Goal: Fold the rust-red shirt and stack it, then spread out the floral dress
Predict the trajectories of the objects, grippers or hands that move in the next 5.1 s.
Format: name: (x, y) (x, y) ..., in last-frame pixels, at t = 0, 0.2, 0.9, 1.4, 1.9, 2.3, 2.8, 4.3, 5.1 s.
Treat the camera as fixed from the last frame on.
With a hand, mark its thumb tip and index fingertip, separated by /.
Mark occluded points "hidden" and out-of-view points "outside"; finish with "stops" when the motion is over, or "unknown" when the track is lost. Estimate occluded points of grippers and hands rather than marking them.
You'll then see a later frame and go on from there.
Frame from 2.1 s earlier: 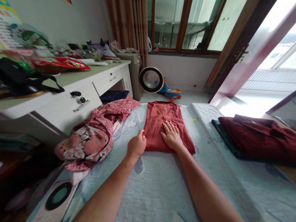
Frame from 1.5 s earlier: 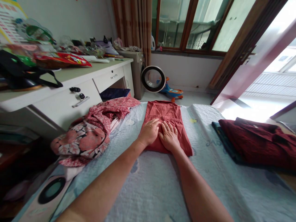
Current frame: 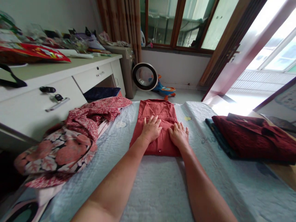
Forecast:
left hand: (161, 127)/(162, 120) (162, 128)/(165, 122) (163, 130)/(164, 122) (163, 130)/(164, 122) (163, 130)/(164, 122) (162, 125)/(158, 117) (157, 124)/(153, 119) (157, 120)/(154, 113) (162, 129)/(163, 122)
right hand: (170, 128)/(172, 124) (166, 129)/(165, 122) (166, 129)/(170, 124) (170, 129)/(176, 124) (168, 129)/(164, 123) (164, 128)/(163, 123) (164, 129)/(163, 123) (164, 128)/(163, 123) (164, 129)/(168, 124)

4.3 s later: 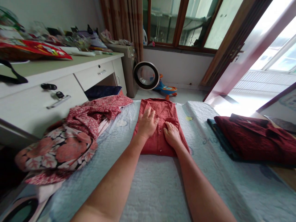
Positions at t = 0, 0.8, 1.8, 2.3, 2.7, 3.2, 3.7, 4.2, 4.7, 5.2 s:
left hand: (158, 119)/(155, 112) (163, 128)/(164, 121) stops
right hand: (165, 128)/(164, 123) (166, 129)/(169, 124) (168, 128)/(166, 122) (167, 129)/(169, 123) (167, 128)/(173, 123) (169, 128)/(172, 124) (177, 125)/(178, 120) (167, 128)/(166, 123) (167, 128)/(167, 123) (167, 128)/(170, 123)

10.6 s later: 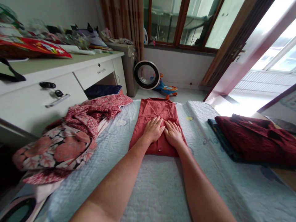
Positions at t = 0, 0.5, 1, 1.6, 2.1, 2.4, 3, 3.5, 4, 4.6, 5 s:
left hand: (164, 127)/(162, 119) (159, 123)/(155, 117) (158, 122)/(152, 117) (155, 119)/(150, 112) (161, 125)/(162, 120) stops

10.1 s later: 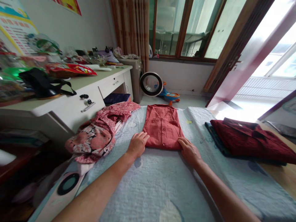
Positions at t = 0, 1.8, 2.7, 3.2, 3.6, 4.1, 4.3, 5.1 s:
rust-red button shirt: (163, 126) hidden (163, 112) (162, 113) (163, 112) (165, 116) (164, 126) (159, 156)

